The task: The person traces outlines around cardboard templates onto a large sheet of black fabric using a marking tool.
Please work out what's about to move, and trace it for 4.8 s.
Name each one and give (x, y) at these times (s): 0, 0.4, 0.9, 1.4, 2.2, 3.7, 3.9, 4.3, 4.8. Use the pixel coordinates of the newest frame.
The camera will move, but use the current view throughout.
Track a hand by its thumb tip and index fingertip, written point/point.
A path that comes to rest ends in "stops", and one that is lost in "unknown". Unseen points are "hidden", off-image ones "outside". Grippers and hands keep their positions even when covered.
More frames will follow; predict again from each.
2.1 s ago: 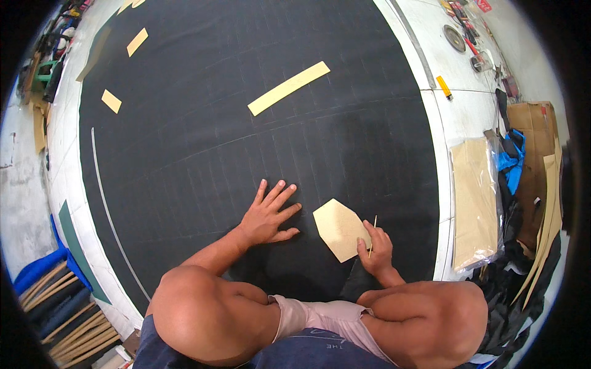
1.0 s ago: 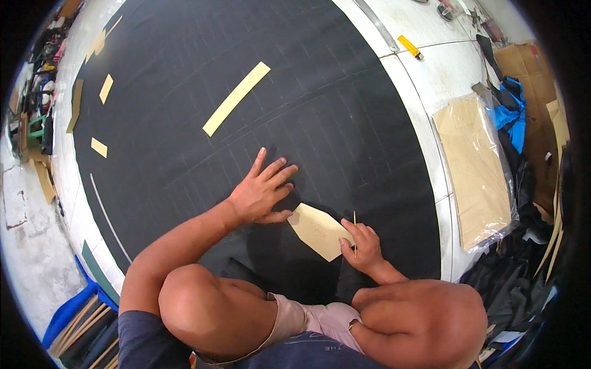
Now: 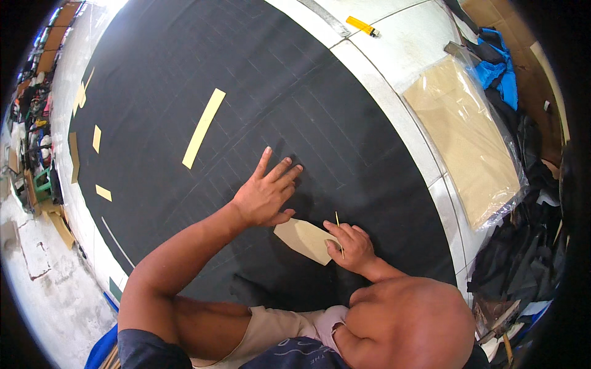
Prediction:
six-sided tan cardboard template: (306, 240) (306, 239) (325, 232) (342, 134) (343, 141) (355, 146) stops
thin yellow marking tool: (340, 234) (339, 233) (363, 230) (385, 140) (396, 157) (376, 160) stops
left hand: (292, 211)/(292, 185) (306, 201)/(311, 166) (311, 192)/(315, 164) (309, 187)/(315, 163) (339, 177)/(323, 153) (325, 142)/(337, 124) (302, 151)/(304, 137) (306, 180)/(304, 163) (310, 179)/(306, 158)
right hand: (329, 242)/(326, 223) (329, 243)/(326, 223) (351, 238)/(348, 220) (372, 144)/(372, 125) (380, 154)/(384, 137) (362, 165)/(362, 151) stops

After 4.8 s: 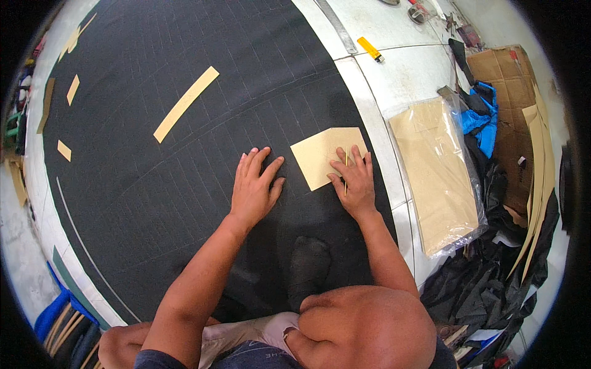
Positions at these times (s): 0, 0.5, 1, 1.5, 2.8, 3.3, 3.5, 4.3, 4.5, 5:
six-sided tan cardboard template: (329, 156) (329, 157) (330, 157) (313, 109) (315, 116) (332, 157) stops
thin yellow marking tool: (346, 172) (346, 174) (346, 174) (330, 126) (332, 130) (347, 173) stops
left hand: (279, 180)/(280, 158) (280, 178)/(281, 157) (285, 171)/(287, 148) (283, 172)/(287, 148) (284, 173)/(288, 148) (303, 184)/(297, 160) (302, 182)/(295, 161) (307, 185)/(295, 161) stops
right hand: (329, 176)/(332, 163) (331, 176)/(333, 163) (330, 177)/(332, 164) (316, 127)/(318, 114) (317, 135)/(320, 121) (332, 176)/(335, 162) stops

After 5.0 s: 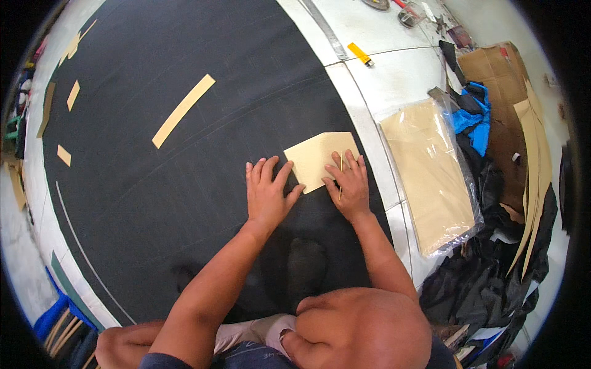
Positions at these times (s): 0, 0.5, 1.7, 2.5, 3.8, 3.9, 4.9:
thin yellow marking tool: (342, 176) (331, 198) (338, 203) (357, 182) (330, 138) (336, 135) (344, 137)
left hand: (301, 187)/(289, 163) (296, 188)/(286, 164) (301, 188)/(290, 164) (311, 182)/(311, 170) (308, 179)/(308, 163) (308, 180)/(308, 164) (308, 178)/(318, 153)
right hand: (325, 179)/(328, 166) (318, 200)/(324, 187) (324, 204)/(328, 194) (346, 184)/(349, 168) (321, 139)/(320, 136) (325, 137)/(324, 135) (339, 136)/(339, 134)

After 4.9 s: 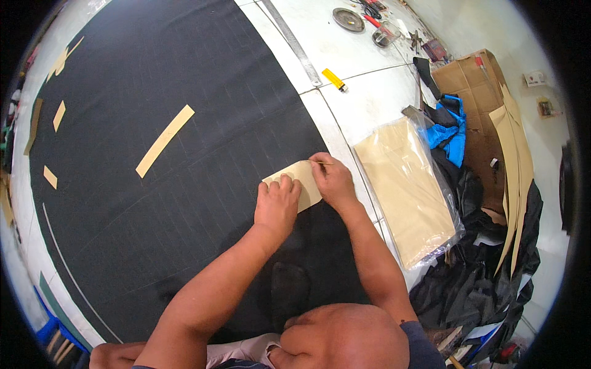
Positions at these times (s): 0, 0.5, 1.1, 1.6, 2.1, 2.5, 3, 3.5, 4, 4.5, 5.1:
six-sided tan cardboard template: (296, 186) (300, 184) (300, 183) (299, 183) (299, 183) (297, 184) (305, 174) (281, 144) stops
thin yellow marking tool: (320, 162) (337, 161) (338, 176) (345, 188) (335, 193) (327, 200) (314, 192) (289, 160) stops
left hand: (287, 204)/(296, 179) (288, 203)/(305, 175) (287, 201)/(304, 173) (293, 200)/(313, 174) (294, 199)/(313, 174) (294, 199)/(310, 175) (246, 192)/(240, 174) (247, 177)/(239, 159) (254, 174)/(243, 153) (258, 170)/(248, 148) (259, 171)/(247, 149)
right hand: (316, 162)/(315, 159) (329, 160)/(329, 158) (335, 176)/(336, 172) (340, 188)/(341, 183) (328, 197)/(330, 193) (329, 198)/(330, 195) (303, 195)/(306, 180) (279, 167)/(281, 151) stops

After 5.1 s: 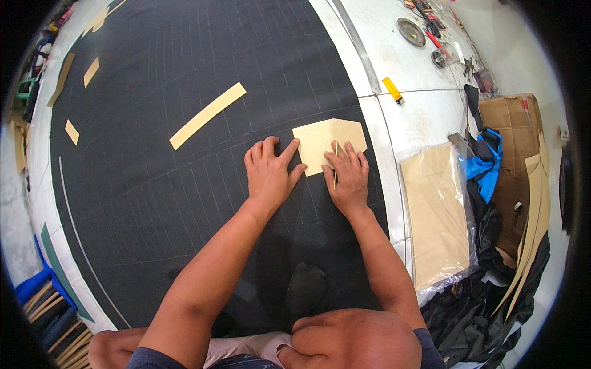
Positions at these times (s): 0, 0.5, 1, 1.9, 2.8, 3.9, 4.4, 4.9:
thin yellow marking tool: (335, 165) (336, 165) (334, 165) (336, 164) (318, 124) (353, 120) (358, 123) (372, 127)
left hand: (302, 166)/(295, 141) (304, 167)/(295, 142) (303, 169)/(295, 142) (303, 169)/(298, 141) (309, 167)/(314, 153) (316, 163)/(324, 142) (321, 160)/(338, 139) (323, 159)/(341, 139)
right hand: (326, 167)/(327, 154) (326, 167)/(328, 154) (325, 168)/(327, 154) (325, 167)/(328, 153) (308, 125)/(310, 123) (343, 118)/(345, 119) (354, 123)/(355, 123) (366, 125)/(367, 125)

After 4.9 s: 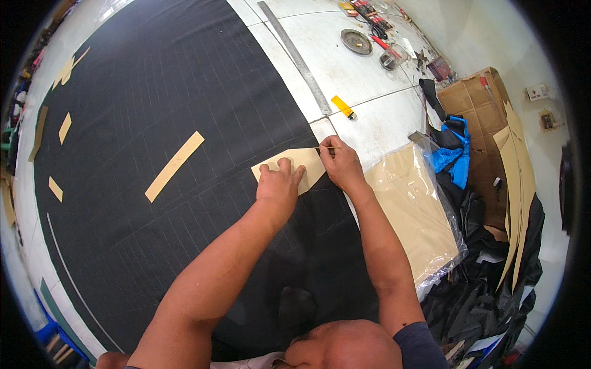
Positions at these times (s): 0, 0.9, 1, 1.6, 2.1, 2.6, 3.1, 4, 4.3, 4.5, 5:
six-sided tan cardboard template: (290, 173) (288, 171) (288, 171) (286, 171) (286, 171) (287, 171) (285, 171) (239, 207) (210, 229) stops
thin yellow marking tool: (328, 148) (335, 171) (341, 167) (321, 182) (334, 164) (335, 163) (316, 177) (278, 298) (272, 293) (274, 291) (278, 290)
left hand: (287, 188)/(301, 166) (285, 186)/(299, 165) (285, 187)/(300, 164) (284, 187)/(298, 164) (285, 188)/(297, 165) (285, 188)/(297, 165) (284, 185)/(300, 163) (234, 223)/(221, 208) (207, 236)/(186, 217) (210, 240)/(188, 218) (215, 240)/(189, 220)
right hand: (321, 148)/(323, 147) (330, 172)/(332, 168) (334, 168)/(336, 166) (317, 183)/(319, 181) (327, 166)/(331, 166) (329, 164)/(333, 164) (315, 179)/(318, 178) (267, 303)/(264, 297) (267, 298)/(265, 293) (268, 297)/(267, 292) (271, 295)/(270, 289)

